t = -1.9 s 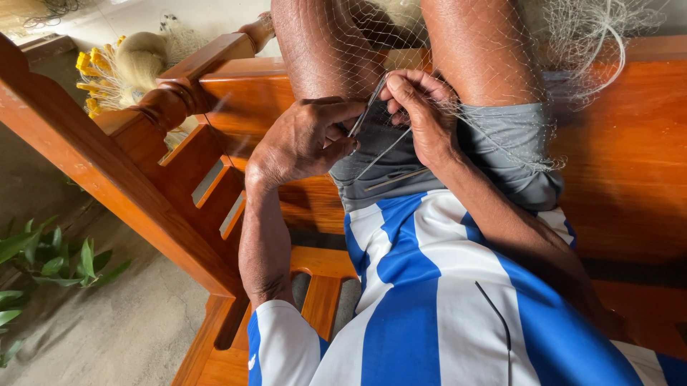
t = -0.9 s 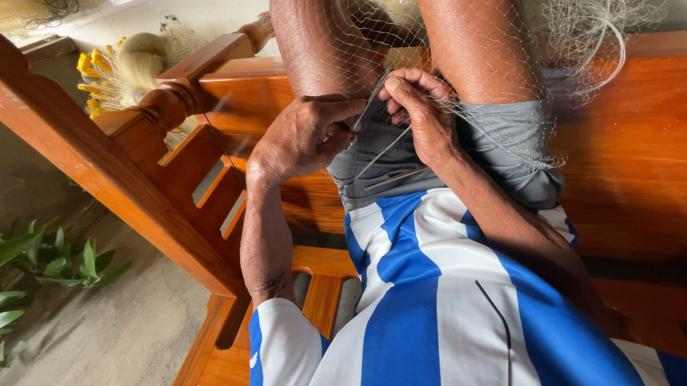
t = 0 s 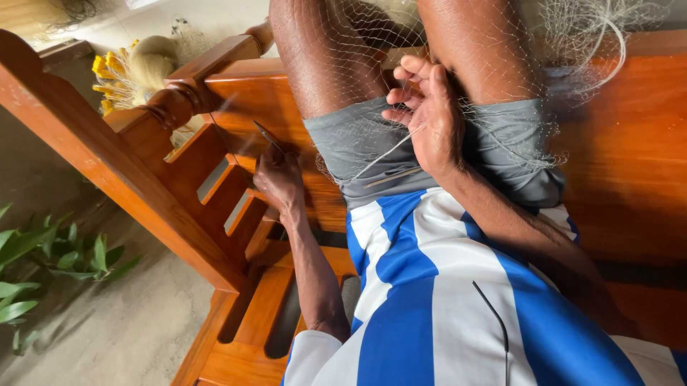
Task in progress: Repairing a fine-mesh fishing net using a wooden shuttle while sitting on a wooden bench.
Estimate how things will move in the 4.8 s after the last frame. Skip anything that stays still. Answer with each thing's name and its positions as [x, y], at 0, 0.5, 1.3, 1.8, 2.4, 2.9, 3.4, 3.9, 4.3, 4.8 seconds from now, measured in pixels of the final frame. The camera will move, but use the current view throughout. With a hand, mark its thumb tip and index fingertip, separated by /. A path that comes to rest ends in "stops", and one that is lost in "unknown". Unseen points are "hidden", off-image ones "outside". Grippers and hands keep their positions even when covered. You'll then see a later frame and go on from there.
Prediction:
wooden netting shuttle: [393, 177] [393, 177] [430, 229] [391, 137] [381, 108] [290, 54] [309, 102] [330, 153] [348, 196] [367, 92]
fine-mesh fishing net: [456, 77] [455, 87] [457, 70] [450, 71] [446, 67] [453, 70] [451, 67] [445, 71] [441, 65] [434, 50]
left hand: [285, 155]/[280, 152] [312, 171]/[321, 169] [422, 231]/[434, 226] [393, 120]/[393, 120] [385, 108]/[376, 100] [313, 48]/[316, 46] [362, 177]/[375, 159] [354, 233]/[354, 217] [350, 199]/[356, 176] [368, 105]/[362, 88]
right hand: [441, 72]/[402, 61] [442, 69]/[405, 55] [376, 99]/[390, 70] [392, 90]/[403, 69] [379, 85]/[383, 62] [396, 80]/[389, 65] [394, 92]/[398, 78] [413, 163]/[401, 152] [373, 143]/[363, 120] [374, 109]/[369, 106]

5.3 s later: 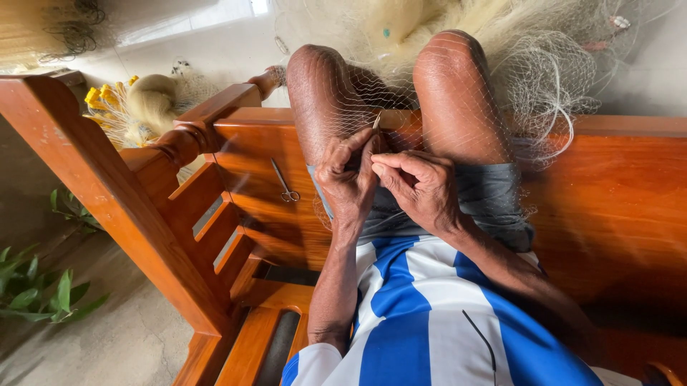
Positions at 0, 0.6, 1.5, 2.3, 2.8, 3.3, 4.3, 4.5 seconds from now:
wooden netting shuttle: [375, 127] [378, 107] [357, 103] [368, 116] [326, 103] [351, 162] [379, 164] [384, 165]
fine-mesh fishing net: [435, 113] [436, 118] [439, 129] [449, 124] [447, 119] [442, 130] [452, 133] [447, 131]
left hand: [376, 139]/[371, 128] [377, 116]/[372, 108] [349, 62]/[352, 66] [370, 103]/[368, 94] [311, 115]/[309, 105] [363, 172]/[362, 166] [388, 158]/[375, 162] [397, 172]/[394, 175]
right hand: [377, 163]/[372, 158] [399, 106]/[397, 105] [419, 188]/[418, 182] [406, 136]/[400, 127] [403, 134]/[404, 112] [409, 167]/[401, 158] [407, 150]/[400, 150] [410, 149]/[399, 148]

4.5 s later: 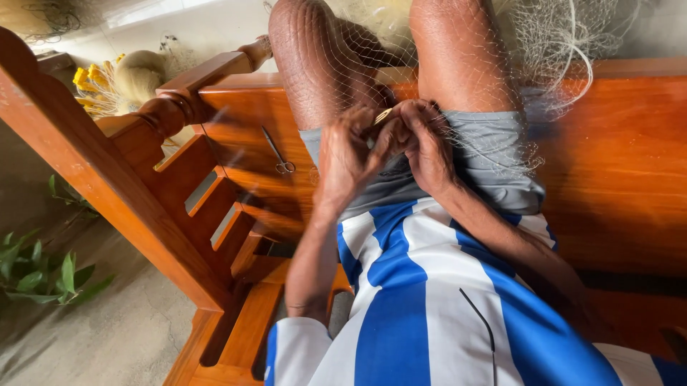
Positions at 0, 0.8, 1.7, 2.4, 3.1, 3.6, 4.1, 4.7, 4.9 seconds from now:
wooden netting shuttle: [379, 118] [401, 185] [398, 192] [411, 189] [424, 191] [384, 180] [395, 184] stops
fine-mesh fishing net: [449, 83] [440, 83] [425, 87] [428, 85] [428, 85] [438, 85] stops
left hand: [393, 125]/[390, 129] [418, 149]/[418, 140] [407, 160]/[407, 158] [424, 151]/[417, 140] [430, 161]/[429, 155] [409, 148]/[409, 140] [411, 153]/[414, 145] [410, 153]/[415, 145] [410, 151]/[412, 140]
right hand: [408, 105]/[397, 106] [393, 120]/[389, 112] [394, 113]/[395, 107] [392, 111]/[394, 108] [388, 103]/[394, 104] [403, 104]/[394, 107] [399, 106]/[400, 111] [399, 101]/[400, 107] [411, 93]/[406, 109]

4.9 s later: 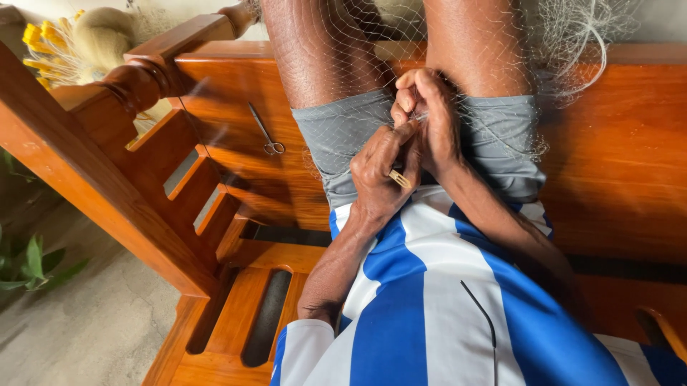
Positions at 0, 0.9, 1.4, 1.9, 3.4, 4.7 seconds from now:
wooden netting shuttle: [396, 177] [368, 109] [350, 62] [268, 52] outside hidden
fine-mesh fishing net: [449, 66] [451, 65] [453, 69] [451, 63] [456, 53] [454, 50]
left hand: [412, 138]/[414, 127] [387, 134]/[399, 98] [352, 100]/[342, 50] [303, 81]/[295, 57] [380, 44]/[380, 28] [373, 147]/[388, 128]
right hand: [414, 74]/[407, 91] [398, 86]/[392, 86] [398, 89]/[399, 89] [395, 98]/[397, 92] [403, 84]/[404, 84] [427, 64]/[409, 71]

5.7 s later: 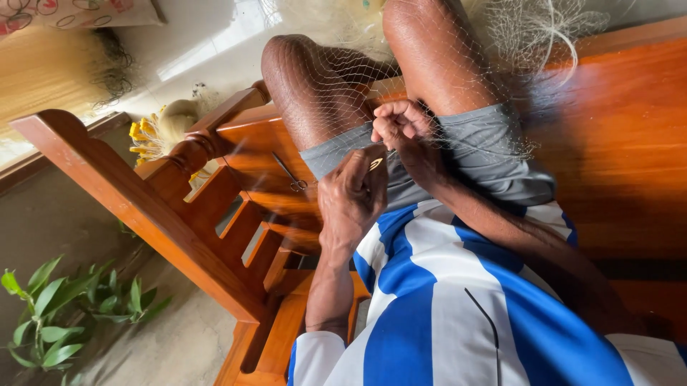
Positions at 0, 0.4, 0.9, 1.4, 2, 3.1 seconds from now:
wooden netting shuttle: [372, 165] [428, 174] [367, 109] [309, 46] [331, 12] hidden
left hand: [381, 164]/[388, 158] [420, 181]/[421, 168] [354, 95]/[365, 84] [369, 87]/[362, 74] [372, 64]/[367, 49] [366, 69]/[358, 68]
right hand: [377, 120]/[376, 113] [371, 139]/[372, 116] [389, 106]/[372, 119] [391, 103]/[371, 119] stops

